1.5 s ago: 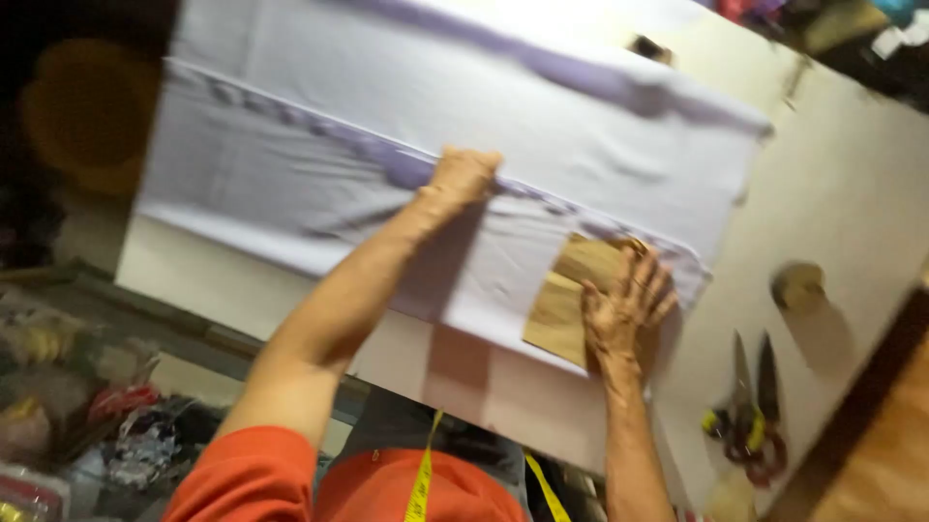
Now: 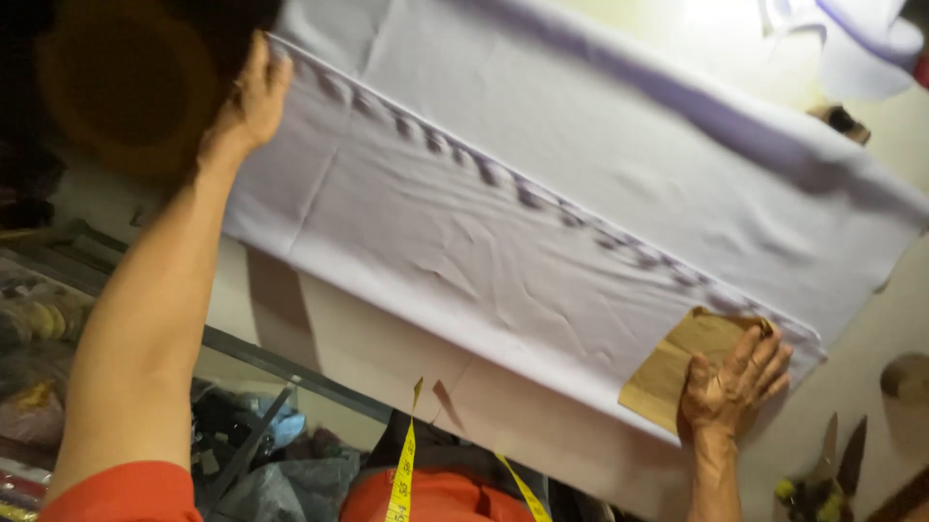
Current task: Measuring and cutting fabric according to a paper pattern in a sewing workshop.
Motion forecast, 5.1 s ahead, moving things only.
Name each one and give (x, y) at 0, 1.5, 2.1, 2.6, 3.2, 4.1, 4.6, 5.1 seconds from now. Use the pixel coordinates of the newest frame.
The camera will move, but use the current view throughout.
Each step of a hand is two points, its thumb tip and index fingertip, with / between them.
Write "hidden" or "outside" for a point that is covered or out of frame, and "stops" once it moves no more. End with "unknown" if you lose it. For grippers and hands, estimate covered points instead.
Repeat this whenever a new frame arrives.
large pale lavender fabric: (523, 218) (588, 272) stops
brown paper pattern marked XL: (690, 370) (718, 392) (707, 400) (711, 404) (709, 408) (690, 394) (707, 405) (707, 405)
left hand: (283, 59)/(258, 33) (639, 384)/(660, 347) (648, 392)/(662, 347) (650, 403)/(667, 350) (643, 403)/(658, 347) (654, 412)/(663, 352) (646, 406)/(669, 352) (646, 405)/(668, 352)
right hand: (699, 357)/(758, 329) (658, 408)/(719, 397) (648, 417)/(707, 404) (660, 432)/(717, 418) (671, 445)/(720, 425) (651, 438)/(695, 413) (665, 441)/(719, 427) (665, 443)/(720, 430)

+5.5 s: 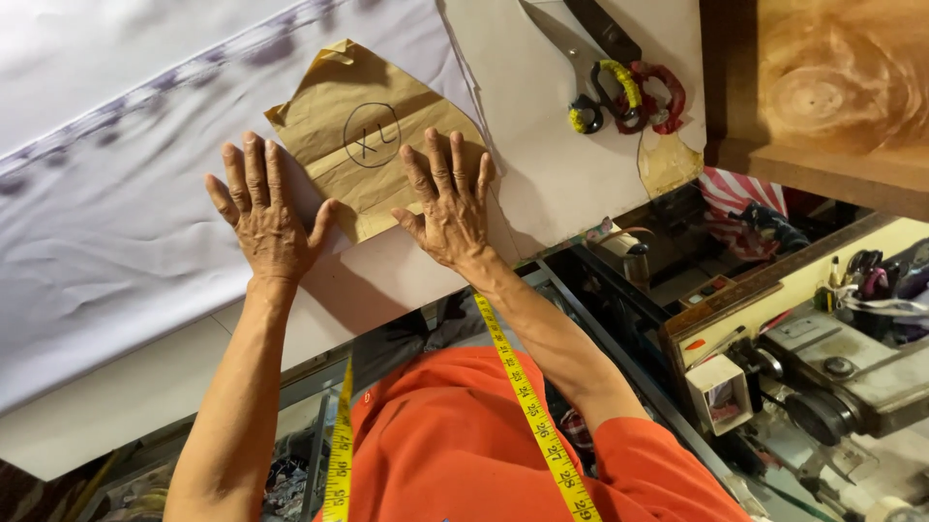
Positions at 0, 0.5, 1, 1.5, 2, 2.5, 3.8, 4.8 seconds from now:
round brown pattern weight: hidden outside outside outside outside outside (437, 191) (437, 191)
yellow measuring tape: (534, 413) (534, 413) (534, 413) (534, 413) (534, 413) (534, 413) (534, 413) (497, 327)
left hand: (337, 198)/(272, 143) (358, 178)/(355, 145) (371, 114)/(337, 61) (387, 102)/(328, 44) (369, 110)/(330, 36) (382, 146)/(330, 38) (341, 125)/(328, 55) (473, 331)/(474, 328)
right hand: (389, 207)/(402, 148) (391, 212)/(396, 154) (423, 197)/(398, 151) (425, 188)/(391, 152) (398, 218)/(393, 151) outside (587, 126)/(598, 82) (509, 337)/(469, 267)

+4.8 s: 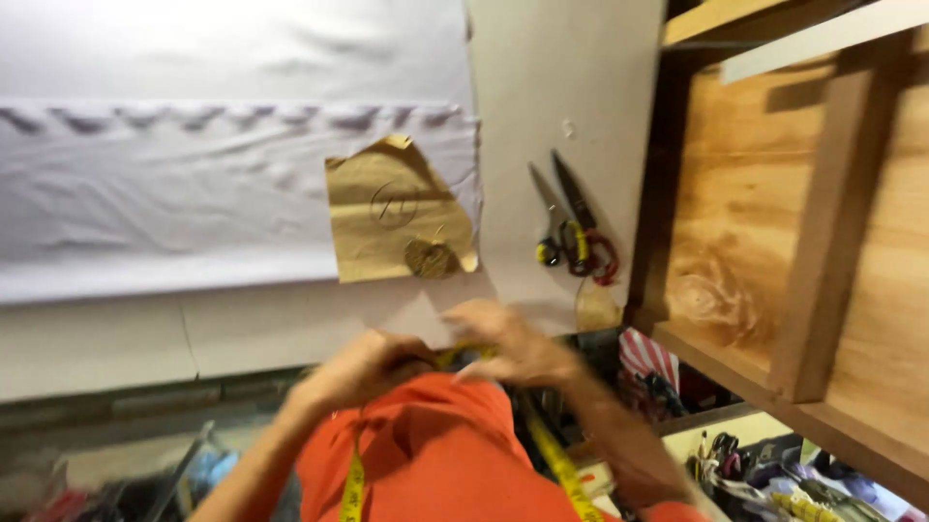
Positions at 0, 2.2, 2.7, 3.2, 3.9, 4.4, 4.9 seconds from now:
yellow measuring tape: (462, 355) hidden hidden (200, 437) (197, 492) (103, 478) (116, 480)

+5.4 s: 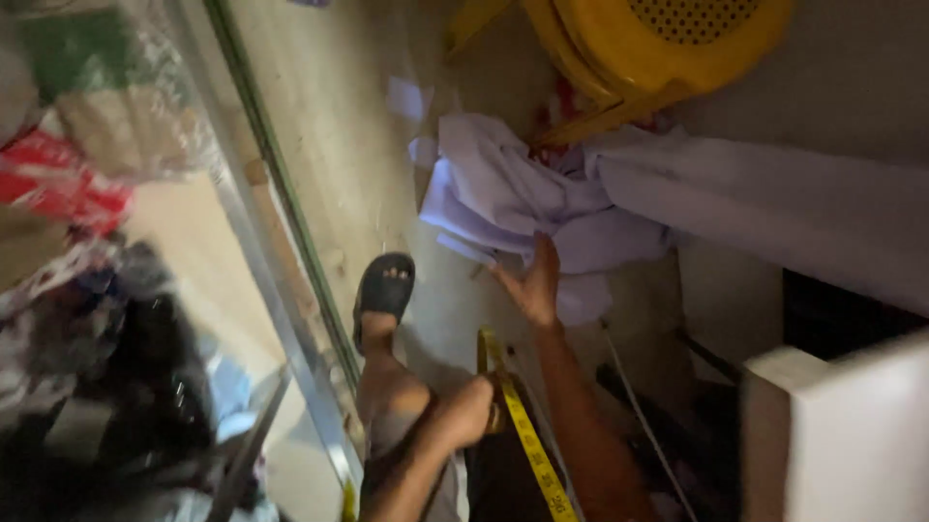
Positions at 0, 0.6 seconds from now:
yellow measuring tape: (520, 428) (474, 376)
crumpled lavender fabric scrap: (493, 188) (490, 225)
left hand: (488, 402)/(478, 411) (492, 387)/(498, 384)
right hand: (492, 267)/(538, 233) (487, 241)/(482, 226)

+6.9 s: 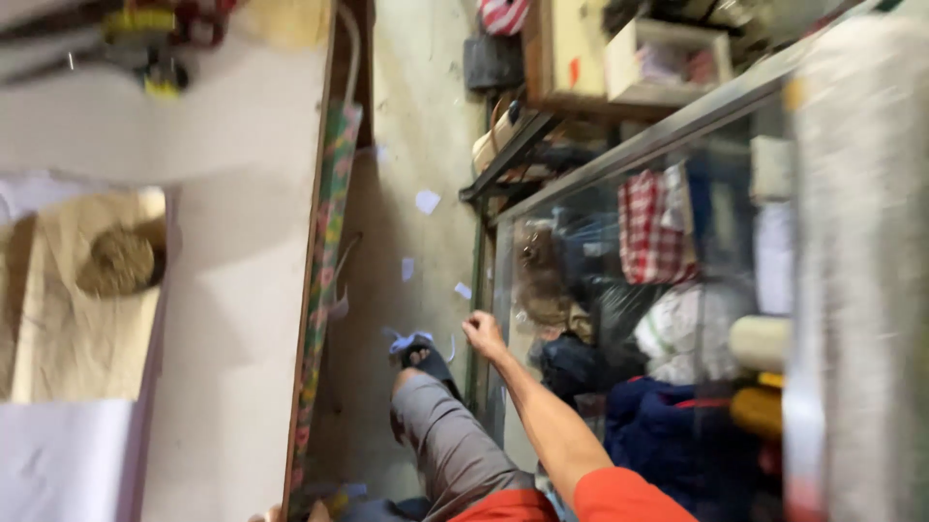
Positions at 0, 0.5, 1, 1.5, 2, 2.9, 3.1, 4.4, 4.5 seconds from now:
yellow measuring tape: hidden hidden (304, 387) (317, 278) (312, 216) (249, 233) (366, 328) (304, 433) (294, 435)
small orange marking chalk: (575, 70) (575, 70) (575, 70) hidden hidden hidden hidden hidden (104, 340)
right hand: (463, 322)/(464, 323) (506, 313)/(506, 314) (580, 136)/(576, 146) (575, 93)/(574, 78) (466, 33)/(465, 36) (586, 63)/(588, 71) (510, 34)/(500, 34) (129, 365)/(118, 357) (116, 384)/(96, 370)

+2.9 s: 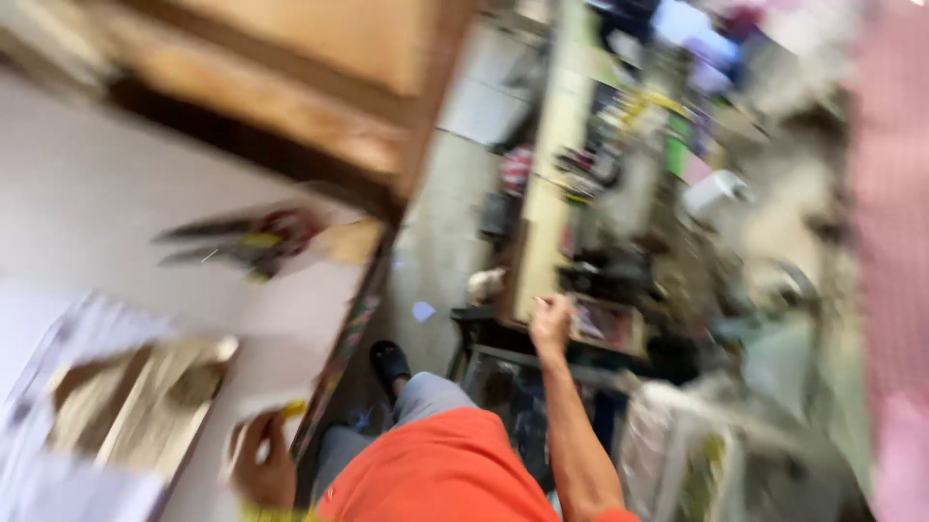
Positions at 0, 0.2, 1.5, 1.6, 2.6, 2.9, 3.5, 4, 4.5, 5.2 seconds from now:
yellow measuring tape: (287, 413) (333, 501) outside outside (275, 498) (280, 495) (290, 492) (257, 499) (264, 491) (232, 505)
small orange marking chalk: hidden hidden hidden (176, 439) hidden hidden (111, 428) hidden hidden hidden
left hand: (273, 412)/(278, 411) (284, 405)/(277, 401) (153, 501)/(151, 497) (153, 499)/(152, 496) (192, 493)/(153, 488) (200, 487)/(160, 483) (207, 483)/(169, 477) (202, 486)/(167, 480) (201, 482)/(180, 478) (146, 515)/outside
right hand: (540, 295)/(541, 300) (484, 286)/(477, 284) (181, 453)/(175, 444) (170, 465)/(159, 450) (175, 454)/(182, 450) (177, 455)/(185, 450) (127, 422)/(110, 429) (130, 490)/(131, 496) (142, 487)/(149, 487) (130, 471)/(125, 471)

